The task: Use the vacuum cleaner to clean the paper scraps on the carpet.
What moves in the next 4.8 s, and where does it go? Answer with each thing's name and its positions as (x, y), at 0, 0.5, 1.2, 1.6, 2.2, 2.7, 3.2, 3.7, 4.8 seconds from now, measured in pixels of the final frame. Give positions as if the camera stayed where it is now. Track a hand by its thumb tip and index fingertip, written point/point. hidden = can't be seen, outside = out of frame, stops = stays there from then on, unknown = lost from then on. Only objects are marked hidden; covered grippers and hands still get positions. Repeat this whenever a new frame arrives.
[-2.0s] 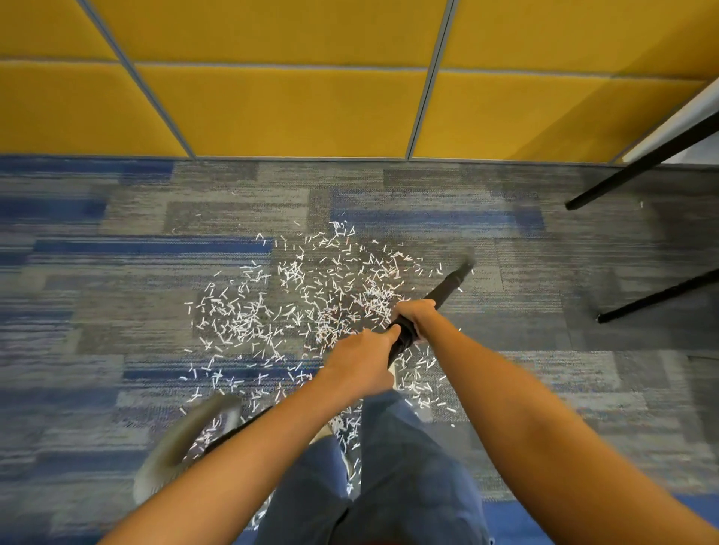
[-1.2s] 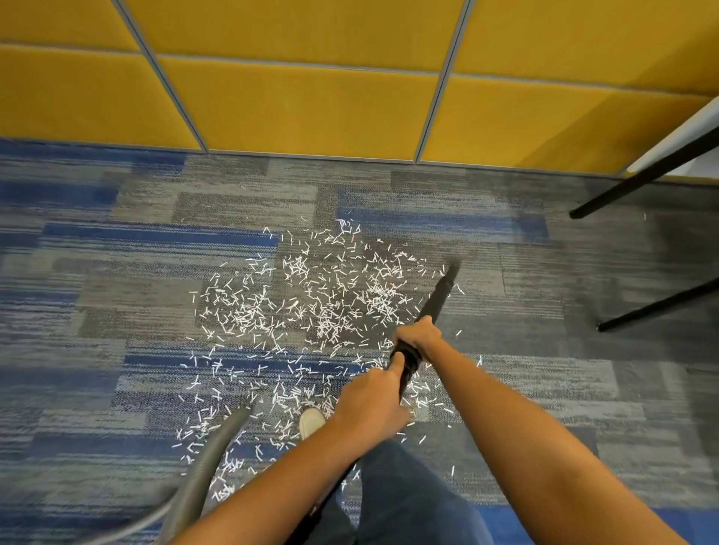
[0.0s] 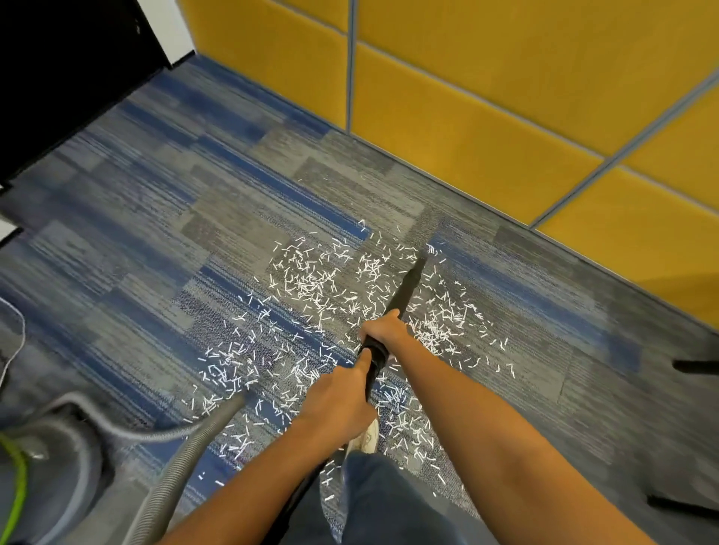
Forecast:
black vacuum wand with nozzle and hose: (376, 349) (386, 346) (389, 327) (407, 321) (415, 302) (419, 325) (380, 372) (361, 409) (334, 392)
left hand: (362, 395)/(368, 336) (375, 390)/(383, 333) (379, 367)/(387, 313) (394, 356)/(402, 306) (408, 334)/(413, 287) (411, 367)/(416, 314) (371, 425)/(372, 363) (351, 475)/(346, 398) (328, 430)/(317, 362)
right hand: (366, 333)/(403, 309) (376, 337)/(397, 324) (377, 319)/(395, 309) (393, 314)/(410, 306) (397, 297)/(409, 292) (400, 317)/(415, 312) (365, 357)/(392, 338) (349, 390)/(375, 361) (316, 362)/(341, 324)

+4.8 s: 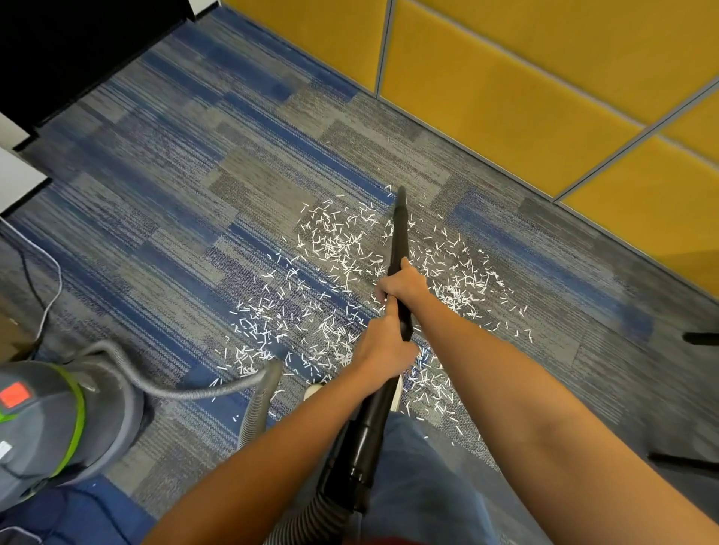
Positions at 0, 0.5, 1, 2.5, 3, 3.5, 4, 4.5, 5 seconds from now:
black vacuum wand with nozzle and hose: (403, 319) (394, 286) (423, 296) (405, 318) (400, 309) (394, 310) (387, 297) (362, 316) (353, 352)
left hand: (407, 346)/(393, 288) (399, 307)/(392, 270) (426, 316)/(420, 276) (407, 344)/(395, 295) (400, 335)/(391, 287) (397, 332)/(386, 284) (391, 318)/(376, 271) (370, 339)/(351, 297) (355, 384)/(336, 339)
right hand: (384, 294)/(402, 263) (376, 256)/(387, 251) (405, 274)/(420, 262) (382, 293)/(398, 281) (380, 286)/(396, 274) (369, 281)/(388, 263) (363, 272)/(380, 255) (332, 297)/(345, 271) (326, 324)/(346, 296)

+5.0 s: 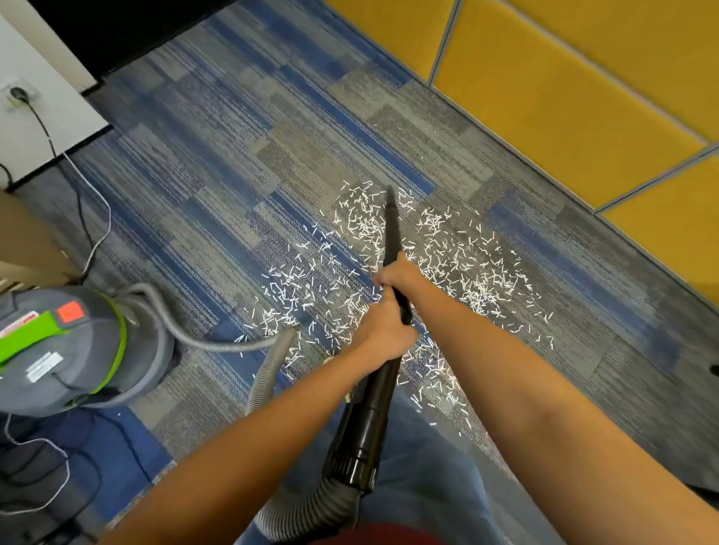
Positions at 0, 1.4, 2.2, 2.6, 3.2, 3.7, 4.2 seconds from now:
black vacuum wand with nozzle and hose: (403, 307) (368, 296) (310, 320) (327, 324) (327, 307) (343, 316) (323, 342)
left hand: (409, 331)/(392, 290) (374, 320)/(353, 288) (311, 346)/(291, 314) (328, 357)/(310, 319) (330, 334)/(312, 298) (342, 346)/(329, 311) (318, 377)/(307, 340)
right hand: (378, 280)/(397, 258) (352, 277)/(370, 253) (295, 302)/(311, 271) (313, 304)/(337, 278) (310, 290)/(330, 265) (330, 294)/(351, 274) (308, 318)/(336, 292)

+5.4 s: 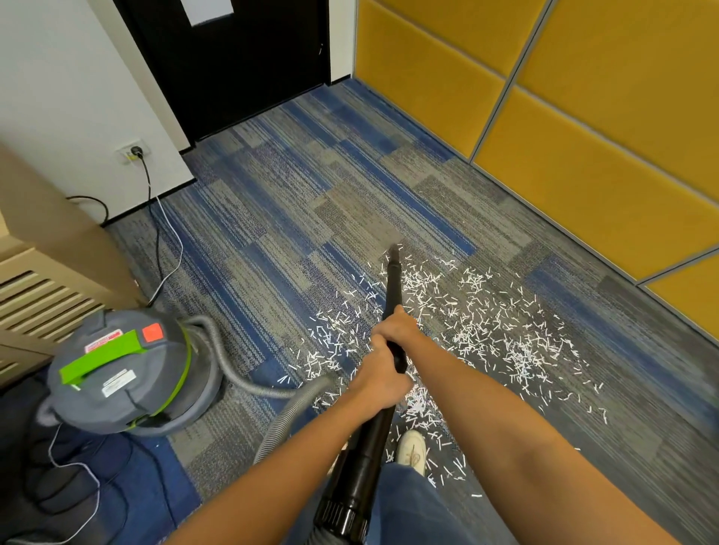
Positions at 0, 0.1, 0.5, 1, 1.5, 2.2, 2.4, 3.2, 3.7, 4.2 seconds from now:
black vacuum wand with nozzle and hose: (398, 356) (397, 352) (378, 355) (379, 364) (359, 364) (387, 366) (388, 362) (389, 373) (402, 393) (389, 404)
left hand: (402, 379)/(387, 348) (403, 375)/(388, 346) (382, 381)/(367, 347) (382, 395)/(368, 360) (363, 402)/(351, 371) (390, 404)/(379, 372) (392, 402)/(380, 367) (390, 414)/(381, 375) (398, 441)/(391, 402) (392, 452)/(381, 413)
right hand: (378, 336)/(397, 313) (378, 333)/(397, 310) (364, 335)/(382, 306) (362, 346)/(385, 323) (346, 345)/(358, 324) (375, 343)/(386, 330) (375, 339)/(385, 327) (378, 346)/(388, 341) (394, 366)/(410, 358) (379, 374)/(396, 359)

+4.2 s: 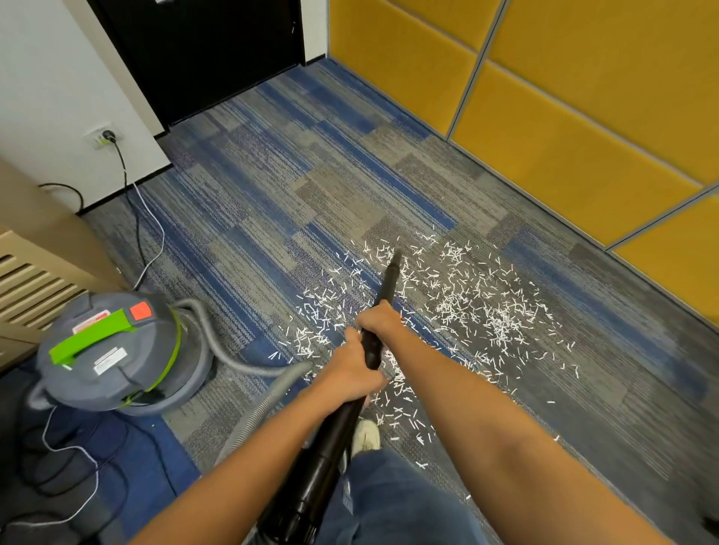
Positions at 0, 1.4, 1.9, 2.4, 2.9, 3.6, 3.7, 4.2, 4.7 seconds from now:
black vacuum wand with nozzle and hose: (372, 348) (317, 385) (320, 379) (288, 361) (320, 352) (313, 333) (321, 329) (333, 321) (335, 313)
left hand: (376, 384)/(364, 352) (313, 413)/(309, 375) (305, 417)/(305, 370) (279, 395)/(274, 354) (309, 384)/(307, 355) (305, 359)/(305, 337) (314, 354)/(311, 333) (328, 342)/(323, 320) (329, 338)/(323, 318)
right hand: (363, 326)/(378, 313) (305, 369)/(317, 370) (338, 370)/(330, 346) (303, 360)/(287, 343) (335, 357)/(320, 337) (327, 334)/(311, 320) (334, 332)/(318, 315) (342, 326)/(329, 309) (347, 321)/(330, 303)

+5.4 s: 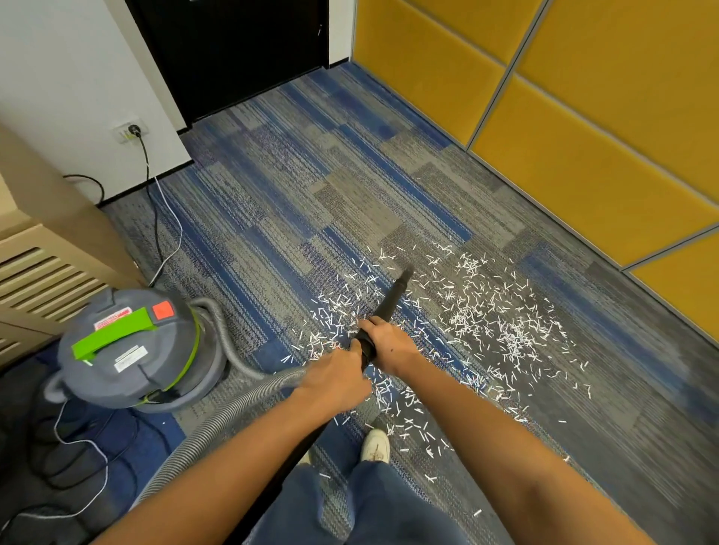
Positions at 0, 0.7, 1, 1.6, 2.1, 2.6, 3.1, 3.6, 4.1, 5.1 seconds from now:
black vacuum wand with nozzle and hose: (365, 345) (338, 341) (327, 335) (340, 329) (331, 321) (390, 309) (425, 312) (427, 322) (435, 333) (450, 373)
left hand: (359, 375)/(355, 342) (333, 369)/(327, 338) (325, 363)/(318, 336) (340, 353)/(331, 326) (334, 347)/(324, 322) (392, 330)/(382, 300) (429, 334)/(423, 300) (435, 346)/(426, 314) (443, 364)/(435, 331) (458, 409)/(451, 368)
right hand: (371, 353)/(360, 327) (346, 345)/(333, 326) (339, 339)/(324, 319) (352, 336)/(337, 316) (344, 327)/(328, 308) (394, 316)/(379, 295) (427, 323)/(415, 299) (428, 333)/(415, 309) (437, 345)/(424, 319) (450, 383)/(437, 348)

